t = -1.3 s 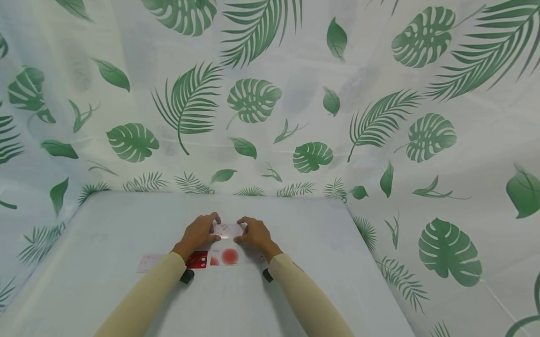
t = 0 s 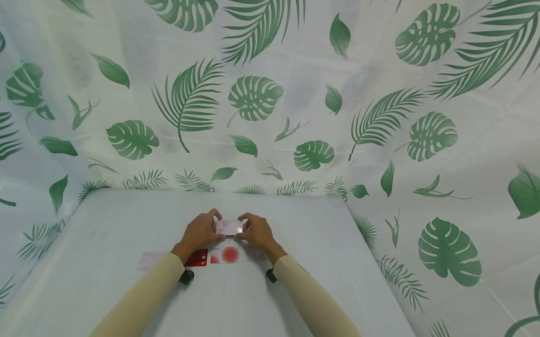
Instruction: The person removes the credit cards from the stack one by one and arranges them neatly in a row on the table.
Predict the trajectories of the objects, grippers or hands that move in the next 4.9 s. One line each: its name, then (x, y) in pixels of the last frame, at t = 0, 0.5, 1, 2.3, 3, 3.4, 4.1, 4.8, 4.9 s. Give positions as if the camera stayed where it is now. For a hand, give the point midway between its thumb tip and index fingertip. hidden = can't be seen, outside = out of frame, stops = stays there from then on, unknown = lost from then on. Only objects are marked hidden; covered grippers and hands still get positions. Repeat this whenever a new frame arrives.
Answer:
pale pink floral card: (229, 227) (231, 227) (236, 228) (246, 234) (254, 239) (259, 242) (267, 245) (274, 247) (274, 246)
left hand: (232, 227) (235, 227) (238, 229) (250, 234) (258, 238) (262, 241) (267, 244) (274, 246) (274, 246)
right hand: (246, 227) (249, 227) (253, 228) (264, 235) (272, 239) (277, 242) (285, 245) (292, 248) (292, 248)

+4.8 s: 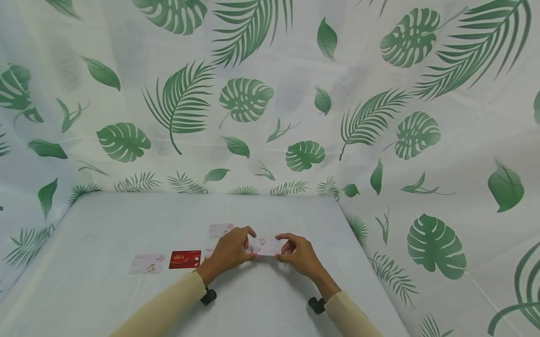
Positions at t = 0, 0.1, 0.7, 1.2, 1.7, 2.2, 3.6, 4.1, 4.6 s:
pale pink floral card: (267, 246) (267, 246) (271, 247) (274, 248) (277, 250) (280, 251) (281, 252) stops
left hand: (267, 246) (267, 246) (270, 247) (272, 248) (276, 249) stops
right hand: (284, 247) (285, 247) (290, 248) (292, 249) (295, 250) (298, 250) (298, 253) (299, 252) (296, 245)

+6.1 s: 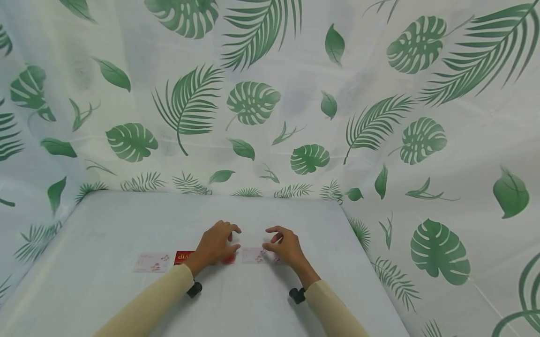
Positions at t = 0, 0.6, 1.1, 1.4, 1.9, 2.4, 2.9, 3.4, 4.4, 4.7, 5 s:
pale pink floral card: (234, 235) (234, 235) (234, 235) (234, 235) (234, 235) (224, 230) (225, 229) (225, 230) (224, 228) (225, 227) (229, 226)
left hand: (250, 239) (237, 236) (227, 233) (222, 231) (220, 229) (224, 230) (226, 231) (226, 231) (227, 230) (229, 228) (232, 227)
right hand: (274, 237) (264, 236) (256, 233) (250, 233) (243, 231) (242, 230) (244, 230) (244, 231) (241, 229) (243, 228) (246, 227)

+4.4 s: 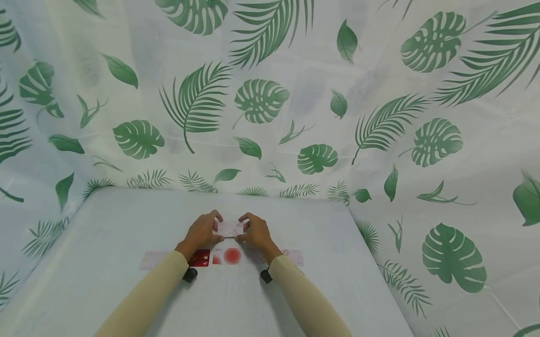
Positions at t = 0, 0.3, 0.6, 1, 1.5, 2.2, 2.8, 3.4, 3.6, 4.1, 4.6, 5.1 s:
pale pink floral card: (230, 228) (232, 228) (235, 226) (240, 226) (248, 228) (260, 231) (268, 235) (275, 236) (278, 237) (284, 240) (290, 244) (294, 245)
left hand: (233, 229) (234, 227) (238, 226) (242, 226) (250, 227) (263, 231) (270, 235) (275, 236) (276, 237) (281, 239) (286, 242) (291, 243)
right hand: (247, 229) (248, 228) (252, 227) (257, 227) (264, 228) (277, 232) (285, 235) (292, 238) (294, 239) (300, 242) (306, 244) (311, 245)

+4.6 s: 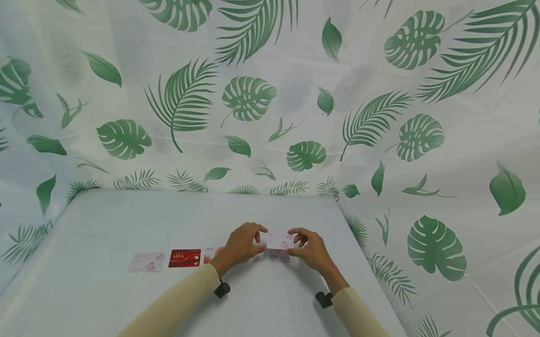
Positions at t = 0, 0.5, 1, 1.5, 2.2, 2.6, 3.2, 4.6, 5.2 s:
pale pink floral card: (280, 241) (285, 242) (288, 243) (291, 244) (291, 244) (291, 244) (295, 245) (305, 250) (307, 250)
left hand: (276, 239) (281, 240) (285, 241) (288, 242) (288, 242) (288, 241) (291, 242) (302, 247) (303, 248)
right hand: (297, 241) (301, 242) (305, 243) (308, 244) (308, 244) (308, 244) (311, 245) (322, 249) (324, 250)

